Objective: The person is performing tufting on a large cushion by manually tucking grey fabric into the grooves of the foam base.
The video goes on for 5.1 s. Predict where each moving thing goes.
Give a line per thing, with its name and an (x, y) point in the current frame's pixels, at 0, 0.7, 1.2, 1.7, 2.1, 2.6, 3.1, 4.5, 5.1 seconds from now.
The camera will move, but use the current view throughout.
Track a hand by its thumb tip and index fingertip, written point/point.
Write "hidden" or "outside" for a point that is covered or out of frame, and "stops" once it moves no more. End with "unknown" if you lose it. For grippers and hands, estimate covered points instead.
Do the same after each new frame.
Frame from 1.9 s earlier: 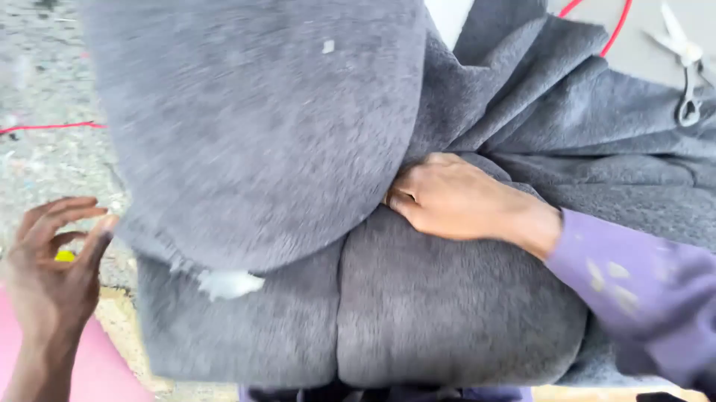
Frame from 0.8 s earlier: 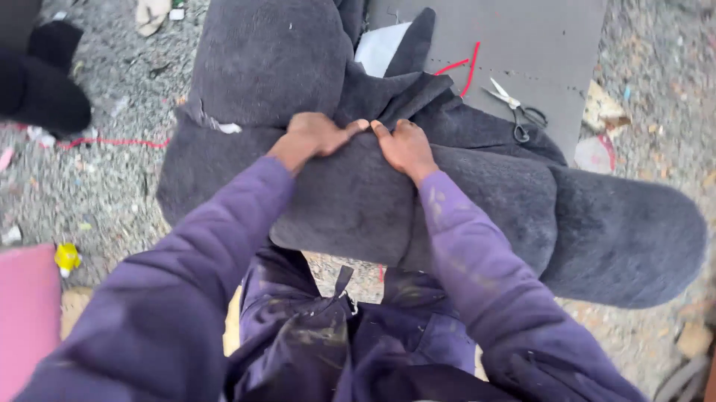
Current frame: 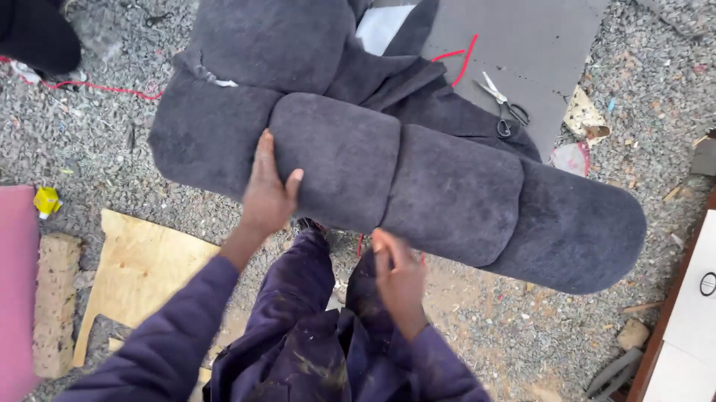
grey plush fabric cover: (397, 162) (390, 160) (388, 168) (399, 159) (407, 146) (400, 150) (392, 165) (420, 164) (450, 170)
left hand: (293, 171)/(269, 141) (389, 211)/(396, 217) (364, 225)/(370, 226) (349, 201)/(352, 193) (370, 112)/(370, 108) (354, 119)/(349, 126) (332, 149)/(332, 154) (353, 147)/(337, 153) (469, 157)/(447, 163)
right hand: (378, 251)/(372, 236) (400, 144)/(400, 139) (403, 131)/(399, 132) (484, 180)/(496, 155) (489, 174)/(500, 151) (484, 160)/(491, 143) (489, 142)/(493, 136) (505, 140)/(507, 130) (503, 147)/(510, 137)

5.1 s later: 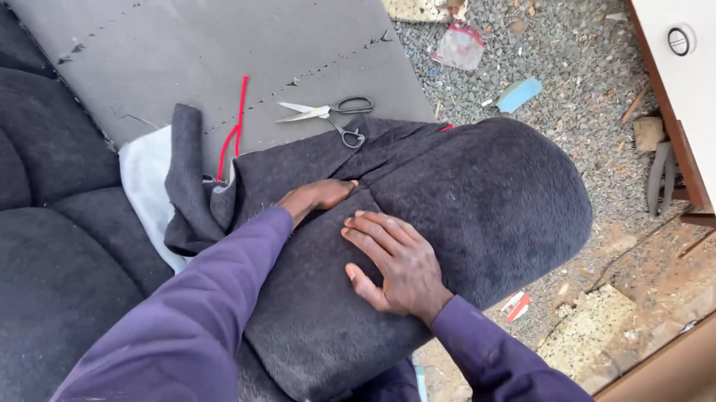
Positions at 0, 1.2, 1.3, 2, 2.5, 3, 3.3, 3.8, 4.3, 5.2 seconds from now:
grey plush fabric cover: (341, 251) (361, 227) (370, 236) (525, 129) (549, 161) (521, 195) (518, 200) (510, 202) (542, 197) (552, 159)
left hand: (358, 180)/(348, 193) (363, 180)/(355, 186) (367, 179)/(359, 188) (588, 155)/(575, 134) (563, 181)/(542, 167) (539, 183)/(508, 185) (529, 188)/(508, 190) (515, 186)/(495, 190) (586, 164)/(582, 166) (552, 152)/(525, 141)

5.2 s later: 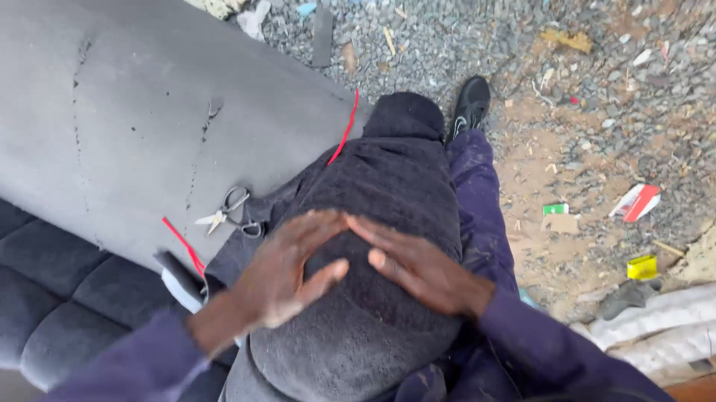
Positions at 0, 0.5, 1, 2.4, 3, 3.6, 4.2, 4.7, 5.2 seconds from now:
grey plush fabric cover: (347, 274) (361, 271) (384, 267) (398, 309) (379, 302) (408, 329) (346, 282) (353, 281) (367, 277)
left hand: (344, 264)/(347, 219) (368, 226)/(361, 210) (431, 248)/(424, 232) (437, 259)/(423, 240) (434, 252)/(407, 258) (370, 382)/(377, 336) (354, 251)/(369, 223) (375, 216)/(380, 213) (397, 230)/(380, 211)
right hand: (371, 261)/(349, 221) (402, 217)/(404, 194) (456, 259)/(454, 243) (465, 274)/(451, 257) (452, 262)/(430, 249) outside/(370, 358) (376, 264)/(346, 234) (386, 222)/(384, 203) (402, 186)/(407, 202)

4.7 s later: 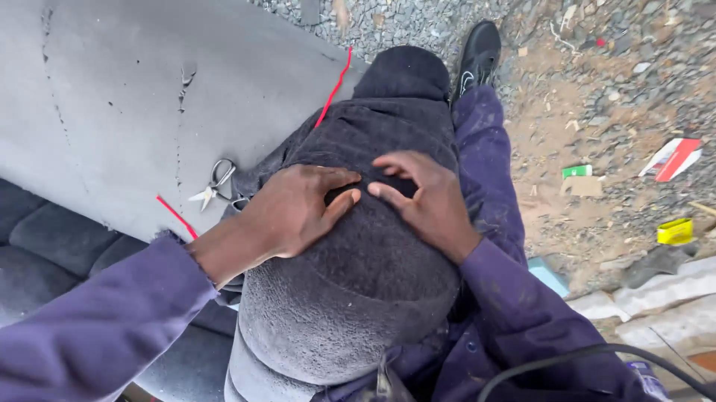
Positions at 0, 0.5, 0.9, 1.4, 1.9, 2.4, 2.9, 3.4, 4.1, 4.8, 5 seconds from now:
grey plush fabric cover: (336, 257) (354, 251) (342, 249) (340, 255) (351, 279) (346, 279) (346, 283) (295, 306) (327, 274) stops
left hand: (353, 186)/(363, 182) (382, 200)/(366, 180) (376, 179)/(365, 154) (382, 160)/(376, 148) (404, 220)/(392, 201) (403, 215)/(378, 216) (384, 196)/(374, 190) (291, 274)/(297, 229) (338, 182)/(323, 174) (270, 196)/(296, 171) (261, 197)/(283, 174)
right hand: (371, 191)/(369, 171) (392, 151)/(398, 168) (381, 128)/(396, 164) (393, 112)/(396, 149) (422, 221)/(403, 203) (423, 221)/(403, 207) (442, 229)/(417, 216) (320, 303)/(299, 234) (343, 180)/(326, 158) (431, 224)/(415, 209) (447, 238)/(447, 216)

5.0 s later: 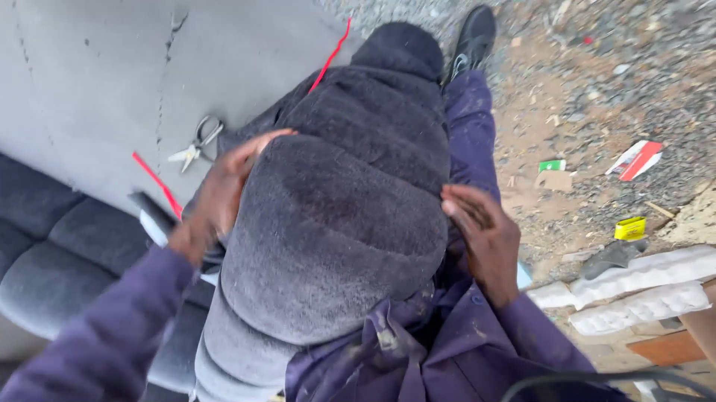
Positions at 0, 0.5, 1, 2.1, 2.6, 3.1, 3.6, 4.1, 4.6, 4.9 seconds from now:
grey plush fabric cover: (324, 234) (324, 243) (302, 251) (186, 296) (222, 307) (232, 317) (256, 320) (255, 338) (268, 351) (284, 346)
left hand: (261, 150)/(284, 130) (271, 163)/(287, 138) (241, 225)/(253, 210) (213, 281)/(192, 244) (220, 276)/(199, 244) (246, 339)/(226, 333) (247, 340)/(223, 340) (251, 334)/(221, 344) (251, 352)/(221, 360) (253, 329)/(225, 350)
right hand: (439, 208)/(441, 188) (456, 225)/(451, 203) (446, 234)/(436, 216) (231, 163)/(250, 170) (225, 207)/(248, 191) (205, 251)/(228, 233) (235, 249)/(252, 193) (233, 306)/(242, 263) (237, 329)/(250, 277) (223, 331)/(219, 321)

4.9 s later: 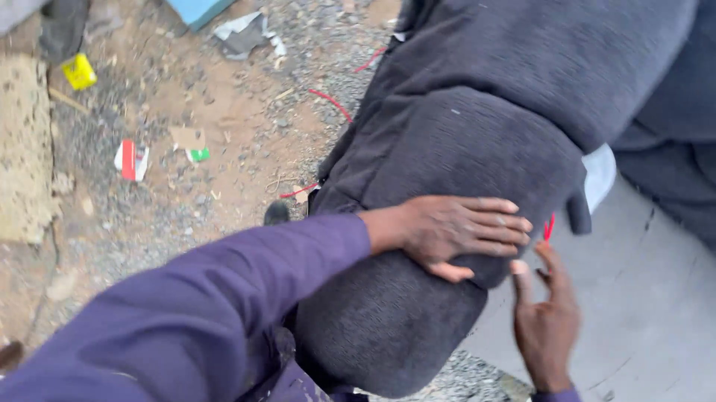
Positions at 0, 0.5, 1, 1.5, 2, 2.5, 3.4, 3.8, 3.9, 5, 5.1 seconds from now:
grey plush fabric cover: (475, 168) (384, 142) (369, 154) (344, 201) (328, 250) (309, 234) (331, 218) (333, 210) (325, 206) (364, 186) (369, 189)
left hand: (475, 278)/(523, 249) (326, 264)/(334, 232) (311, 269)/(303, 270) (327, 347)/(311, 326) (359, 364)/(336, 335) (321, 314)/(296, 306) (324, 285)/(324, 286) (313, 285)/(322, 279) (317, 283)/(322, 269) (366, 233)/(368, 233) (371, 235)/(375, 235)
right hand: (514, 263)/(524, 246) (430, 139)/(448, 103) (410, 147)/(435, 111) (409, 190)/(418, 168) (357, 353)/(332, 335) (311, 311)/(307, 300) (306, 281)/(313, 280) (330, 240)/(333, 236) (334, 243)/(335, 234) (359, 224)/(349, 216) (361, 221)/(354, 212)

